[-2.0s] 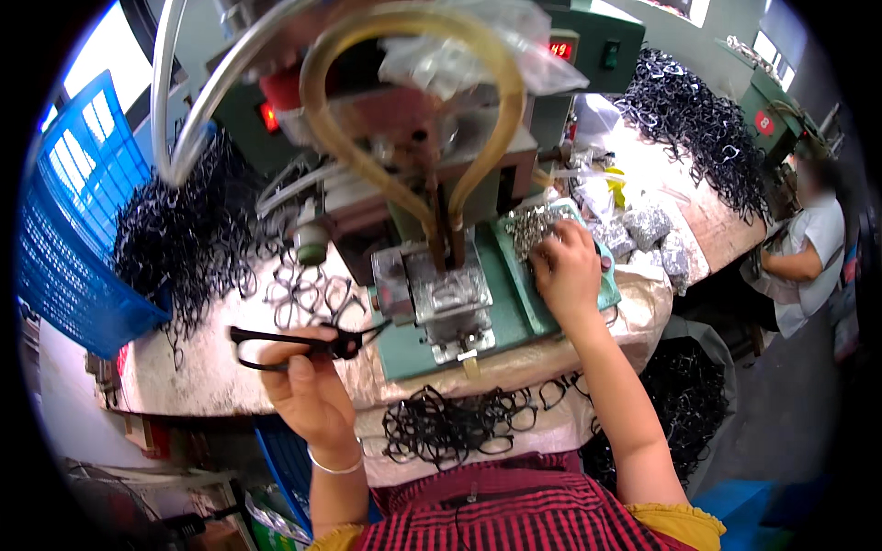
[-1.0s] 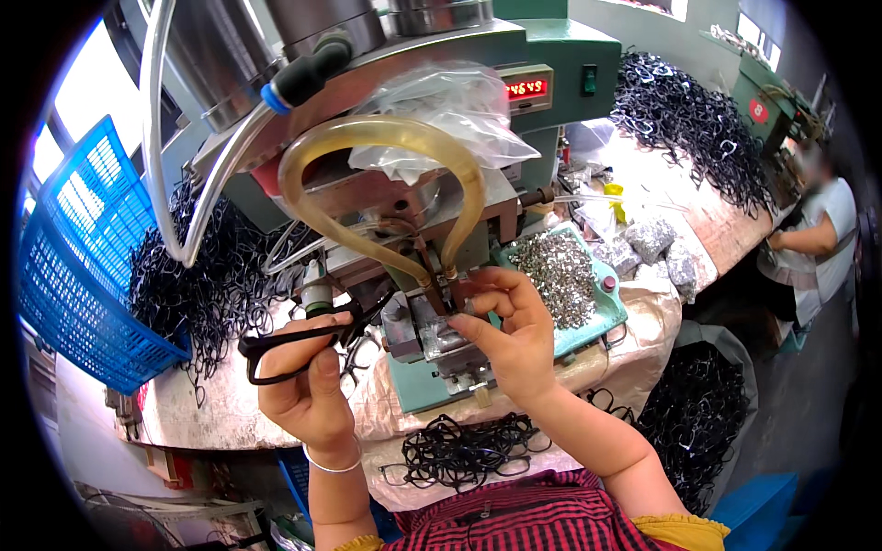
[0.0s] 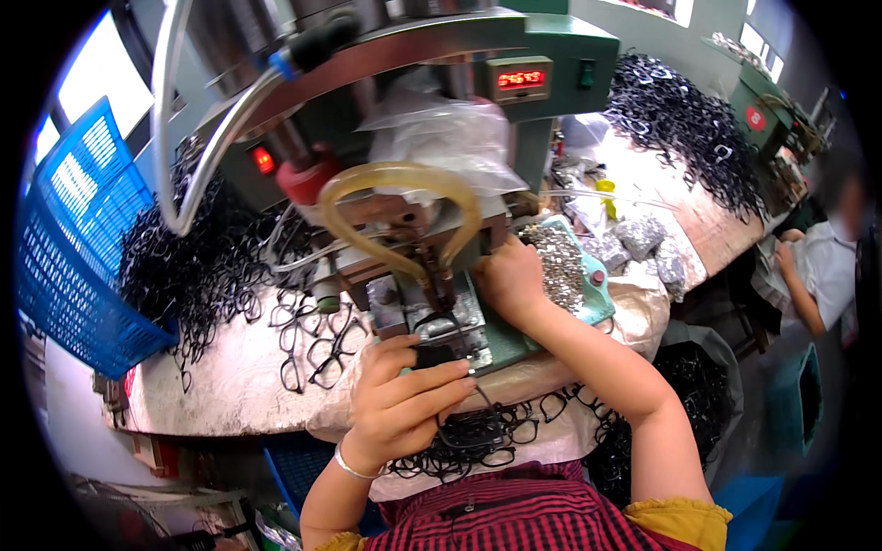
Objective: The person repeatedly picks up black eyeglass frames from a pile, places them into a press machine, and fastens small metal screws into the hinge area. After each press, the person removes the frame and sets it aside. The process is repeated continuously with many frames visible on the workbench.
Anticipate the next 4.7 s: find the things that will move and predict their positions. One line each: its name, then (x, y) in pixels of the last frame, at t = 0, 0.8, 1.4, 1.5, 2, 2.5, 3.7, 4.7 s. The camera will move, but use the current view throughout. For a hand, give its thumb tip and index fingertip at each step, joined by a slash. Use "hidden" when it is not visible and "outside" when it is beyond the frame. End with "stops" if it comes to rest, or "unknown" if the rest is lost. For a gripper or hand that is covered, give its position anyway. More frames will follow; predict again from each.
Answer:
black eyeglass frame: hidden (297, 314) (294, 321) (268, 335) (459, 383) (454, 382) (454, 382) hidden
black eyeglass frame: hidden hidden hidden hidden (326, 338) (326, 338) (309, 355) (460, 371)
left hand: (459, 394)/(469, 382) (272, 344)/(275, 358) (284, 324)/(292, 321) (253, 339)/(263, 331) (465, 395)/(473, 382) (420, 433)/(415, 425) (269, 353)/(296, 352) (514, 429)/(473, 422)
right hand: (484, 274)/(484, 276) (586, 308)/(585, 299) (465, 299)/(480, 260) (455, 302)/(468, 257) (569, 275)/(576, 249) (548, 289)/(552, 284) (484, 278)/(484, 266) (552, 284)/(556, 271)

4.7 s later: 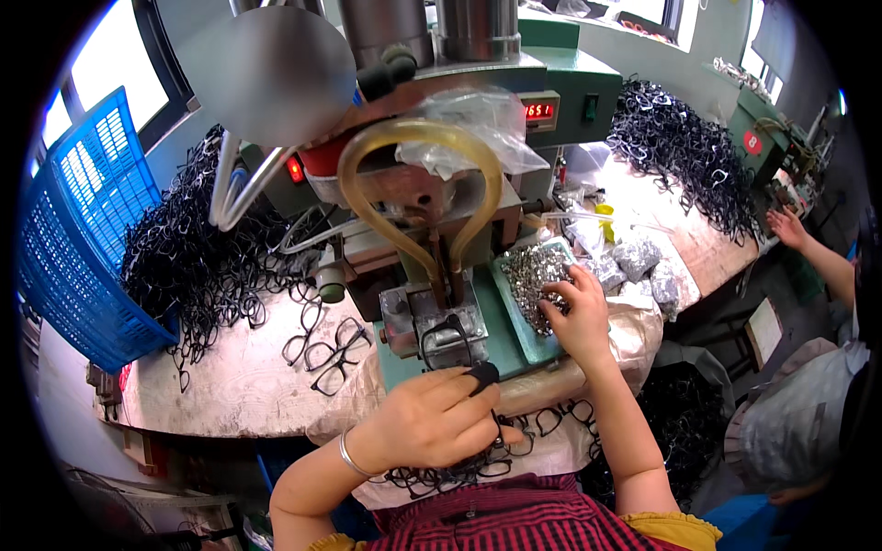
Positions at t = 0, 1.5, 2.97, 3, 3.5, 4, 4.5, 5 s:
black eyeglass frame: (332, 344) (314, 351) (459, 385) (459, 385) (459, 385) (459, 385) hidden hidden
black eyeglass frame: (302, 332) (302, 332) (302, 332) (302, 332) (302, 332) (308, 327) (423, 397) (455, 368)
left hand: (511, 432)/(474, 423) (301, 365)/(300, 355) outside/(462, 497) outside/(431, 543) (291, 349)/(287, 342) (305, 322)/(299, 334) (421, 413)/(399, 437) (484, 424)/(486, 415)
right hand: (548, 302)/(552, 289) (511, 316)/(510, 306) (552, 289)/(551, 281) (555, 291)/(552, 282) (537, 288)/(535, 281) (494, 316)/(494, 285) (453, 319)/(467, 274) (544, 304)/(548, 295)

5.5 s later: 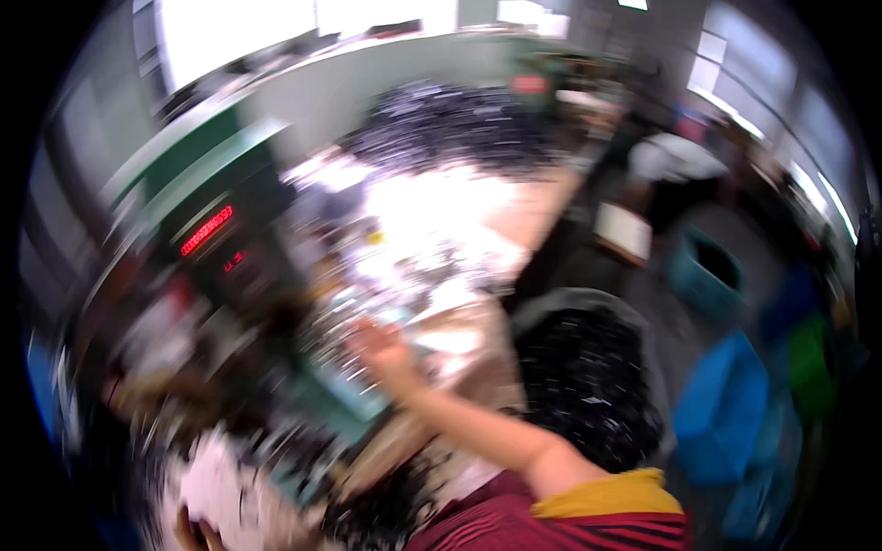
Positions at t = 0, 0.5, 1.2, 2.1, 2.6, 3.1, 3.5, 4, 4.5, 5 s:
black eyeglass frame: hidden hidden (197, 501) (328, 466) (320, 468) (320, 468) (320, 468) hidden hidden hidden
black eyeglass frame: hidden hidden hidden hidden hidden hidden hidden hidden (166, 474) (309, 470)
left hand: (209, 519)/(195, 506) (167, 432)/(160, 413) (194, 501)/(188, 493) (331, 477)/(332, 456) (182, 457)/(174, 465) (160, 482)/(154, 488) (132, 467)/(110, 460) (129, 489)/(127, 493) (176, 465)/(173, 460) (335, 473)/(326, 462)
right hand: (342, 341)/(340, 335) (349, 352)/(345, 340) (290, 405)/(284, 370) (373, 350)/(372, 343) (360, 334)/(354, 327) (408, 351)/(404, 344) (296, 398)/(289, 358) (274, 417)/(266, 364) (281, 417)/(275, 363) (373, 328)/(366, 306)

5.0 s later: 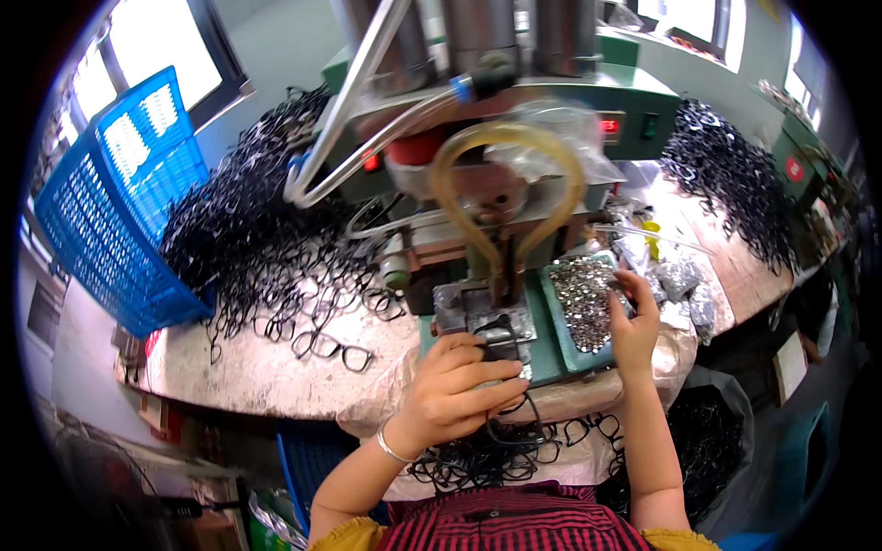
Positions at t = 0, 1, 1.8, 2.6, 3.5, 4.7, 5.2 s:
black eyeglass frame: (332, 350) hidden (338, 353) (517, 383) (513, 386) hidden hidden
black eyeglass frame: hidden hidden hidden (326, 354) (326, 354) (431, 373) (508, 388)
left hand: (514, 397)/(521, 383) (313, 305)/(311, 299) (347, 343)/(350, 333) (510, 398)/(525, 383) (310, 342)/(310, 336) (457, 376)/(458, 381) (499, 401)/(522, 384)
right hand: (612, 297)/(619, 275) (585, 296)/(585, 287) (519, 315)/(536, 281) (592, 313)/(597, 307) (621, 321)/(622, 314) (525, 335)/(533, 291) (608, 314)/(610, 308)

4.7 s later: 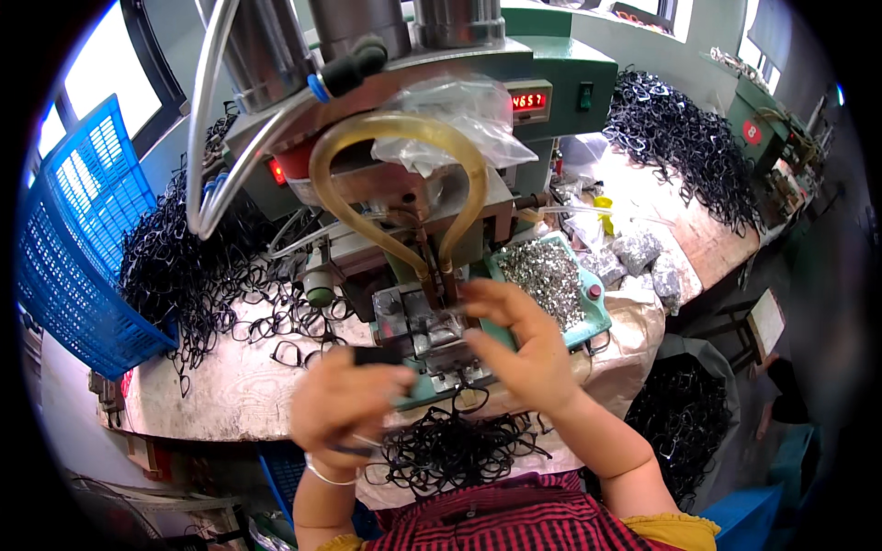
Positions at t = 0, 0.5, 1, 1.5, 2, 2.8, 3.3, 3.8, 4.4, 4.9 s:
black eyeglass frame: (365, 393) (457, 395) (455, 392) (455, 392) (455, 392) hidden hidden hidden hidden hidden
black eyeglass frame: hidden hidden hidden (300, 361) (306, 378) (458, 383) (455, 388) (455, 388) (455, 388) hidden
black eyeglass frame: hidden hidden hidden hidden hidden (295, 362) (295, 362) (317, 359) (313, 366) (347, 367)
left hand: (396, 391)/(396, 397) (451, 407)/(471, 388) outside (310, 406)/(302, 402) (273, 370)/(295, 375) (503, 441)/(472, 425) (188, 418)/(185, 408) (299, 358)/(296, 365) (296, 367)/(296, 360) (374, 382)/(379, 370)
right hand: (470, 334)/(473, 287) (565, 296)/(566, 290) (561, 290)/(556, 284) (576, 336)/(580, 326) (463, 314)/(476, 279) (550, 300)/(553, 293) (553, 293)/(557, 289) (581, 291)/(584, 286) (462, 312)/(468, 292) (467, 339)/(464, 293)

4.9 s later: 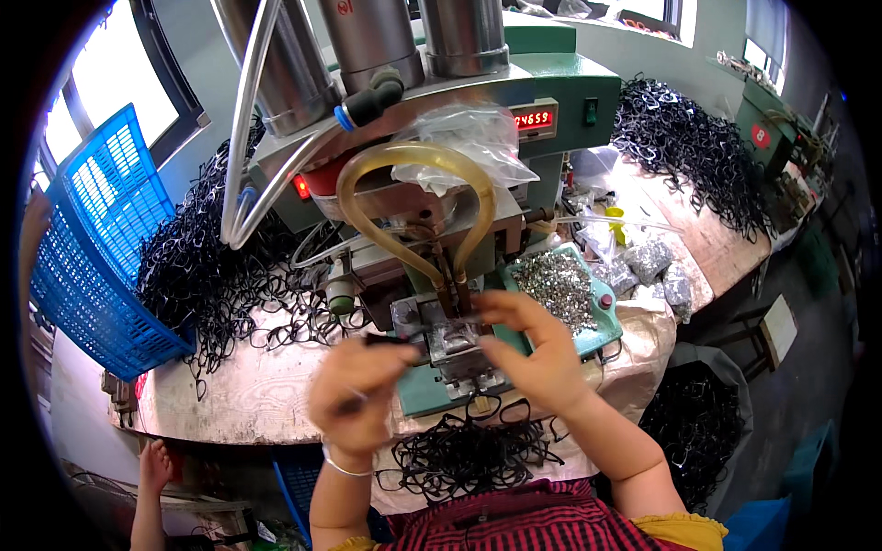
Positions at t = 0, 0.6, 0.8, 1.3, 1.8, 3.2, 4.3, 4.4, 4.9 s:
black eyeglass frame: (369, 369) (467, 391) (470, 393) (470, 393) (470, 393) hidden hidden hidden hidden
left hand: (394, 384)/(399, 373) (481, 419)/(477, 397) (318, 421)/(309, 414) (317, 334)/(305, 327) (300, 328)/(296, 338) (258, 386)/(241, 385) (213, 379)/(221, 377) (213, 379)/(222, 376) (200, 415)/(209, 404)
right hand: (483, 346)/(481, 302) (544, 301)/(543, 290) (584, 305)/(587, 298) (553, 300)/(552, 292) (510, 326)/(511, 311) (601, 291)/(602, 287) (498, 315)/(500, 294) (491, 315)/(499, 288) (475, 332)/(483, 281)

